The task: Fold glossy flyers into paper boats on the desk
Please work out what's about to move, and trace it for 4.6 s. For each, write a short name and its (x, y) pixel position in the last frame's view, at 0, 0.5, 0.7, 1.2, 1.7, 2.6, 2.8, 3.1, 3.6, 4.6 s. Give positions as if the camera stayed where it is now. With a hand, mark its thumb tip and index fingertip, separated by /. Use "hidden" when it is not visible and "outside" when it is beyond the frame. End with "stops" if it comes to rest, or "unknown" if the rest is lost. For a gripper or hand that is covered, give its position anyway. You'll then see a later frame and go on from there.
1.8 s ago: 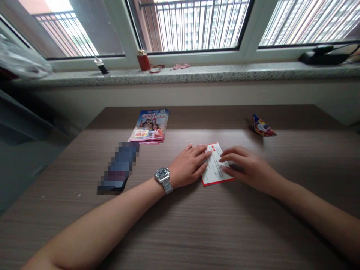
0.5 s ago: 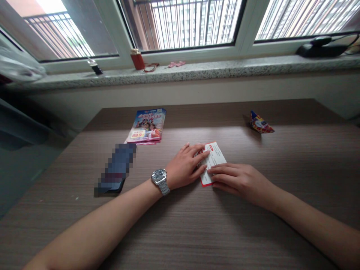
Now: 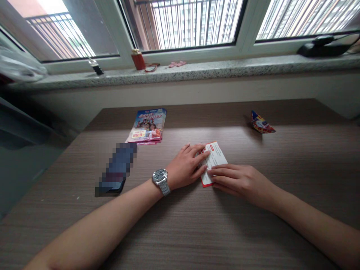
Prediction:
left hand: (207, 167)/(211, 154) (207, 168)/(212, 154) (207, 168)/(211, 154) (207, 169)/(213, 156) (207, 169)/(212, 156) (207, 169)/(213, 155) (207, 169)/(213, 155) (205, 171)/(213, 157) (207, 173)/(214, 157) (202, 151)/(201, 143)
right hand: (217, 186)/(213, 184) (218, 188)/(211, 188) (216, 188)/(210, 189) (228, 158)/(218, 149) (225, 158)/(218, 145) (226, 160)/(218, 148) (226, 170)/(215, 159) (228, 161)/(222, 148) (223, 157)/(219, 147) (229, 147)/(230, 142)

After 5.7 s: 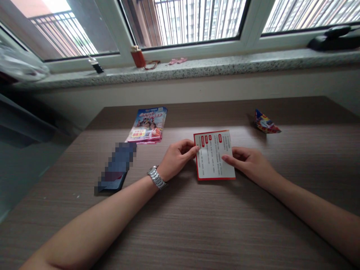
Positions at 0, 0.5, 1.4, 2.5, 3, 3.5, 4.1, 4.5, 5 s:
red-bordered folded glossy flyer: (214, 155) (215, 152) (215, 154) (216, 167) stops
left hand: (201, 150)/(199, 151) (201, 148)/(200, 150) (202, 149)/(200, 153) (204, 156)/(202, 159) stops
right hand: (223, 157)/(221, 161) (222, 158)/(216, 157) (221, 160)/(216, 158) (230, 150)/(227, 151) (234, 147)/(230, 149) (234, 145)/(231, 148) (234, 145)/(234, 150) (234, 145)/(234, 149) (232, 148)/(231, 153)

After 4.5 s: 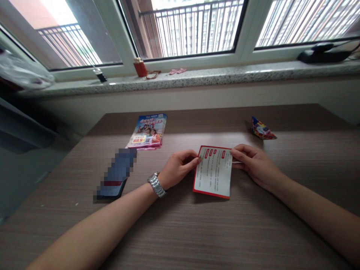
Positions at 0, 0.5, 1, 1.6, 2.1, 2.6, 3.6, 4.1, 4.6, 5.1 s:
red-bordered folded glossy flyer: (214, 172) (214, 171) (214, 172) (213, 168) (212, 166) (212, 165) (214, 160) (213, 161) (213, 163) (210, 163)
left hand: (201, 161)/(200, 164) (202, 160)/(200, 163) (202, 161)/(201, 164) (201, 159)/(199, 161) (200, 157)/(199, 159) (200, 156)/(198, 159) (194, 150)/(197, 150) (208, 176)/(216, 164) (211, 185)/(220, 170) (210, 182)/(217, 167)
right hand: (232, 151)/(233, 156) (230, 154)/(230, 159) (232, 153)/(231, 156) (229, 155)/(226, 161) (227, 157)/(224, 163) (225, 160)/(224, 164) (225, 160)/(225, 161) (225, 160)/(224, 163) (227, 158)/(228, 162) (224, 168)/(219, 164)

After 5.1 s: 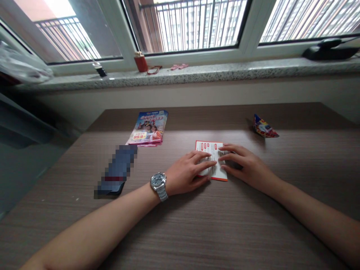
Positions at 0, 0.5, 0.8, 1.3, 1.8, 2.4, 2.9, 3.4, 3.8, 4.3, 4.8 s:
red-bordered folded glossy flyer: (210, 160) (210, 161) (208, 157) (208, 155) (212, 163) (211, 163) (210, 166) stops
left hand: (210, 179)/(218, 164) (211, 180)/(215, 168) (209, 172)/(211, 166) (207, 168)/(211, 167) (204, 165)/(211, 157) (204, 163)/(207, 151) (206, 164)/(209, 156) (204, 165)/(208, 155) (205, 165)/(207, 158) (205, 166)/(206, 160) (205, 164)/(208, 157)
right hand: (224, 166)/(220, 162) (224, 166)/(218, 163) (224, 183)/(215, 168) (227, 169)/(218, 166) (228, 164)/(222, 163) (225, 166)/(220, 161) (220, 165)/(216, 153) (220, 166)/(217, 159) (220, 167)/(219, 161) (220, 169)/(215, 159) (222, 166)/(221, 162)

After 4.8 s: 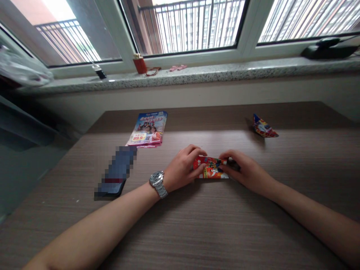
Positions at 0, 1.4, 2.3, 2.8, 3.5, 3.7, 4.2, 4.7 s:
right hand: (222, 166)/(221, 163) (225, 162)/(221, 155) (226, 160)/(222, 155) (226, 161)/(221, 157) (225, 159)/(221, 156) (224, 159)/(221, 156) (224, 159)/(220, 156) (223, 160)/(218, 159)

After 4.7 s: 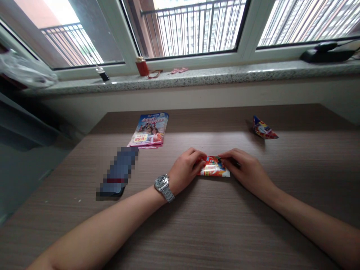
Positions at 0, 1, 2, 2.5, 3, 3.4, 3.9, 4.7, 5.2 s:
left hand: (205, 163)/(207, 160) (205, 163)/(205, 161) (207, 168)/(214, 164) (205, 169)/(215, 164) (208, 171)/(216, 166) (208, 171)/(217, 164) (206, 169)/(217, 163) (211, 173)/(217, 163) (213, 173)/(219, 163)
right hand: (223, 161)/(219, 160) (222, 162)/(218, 160) (222, 162)/(218, 161) (222, 162)/(218, 162) (214, 183)/(211, 160) (212, 194)/(212, 161) (209, 197)/(212, 161) (212, 193)/(212, 162) (214, 184)/(213, 155)

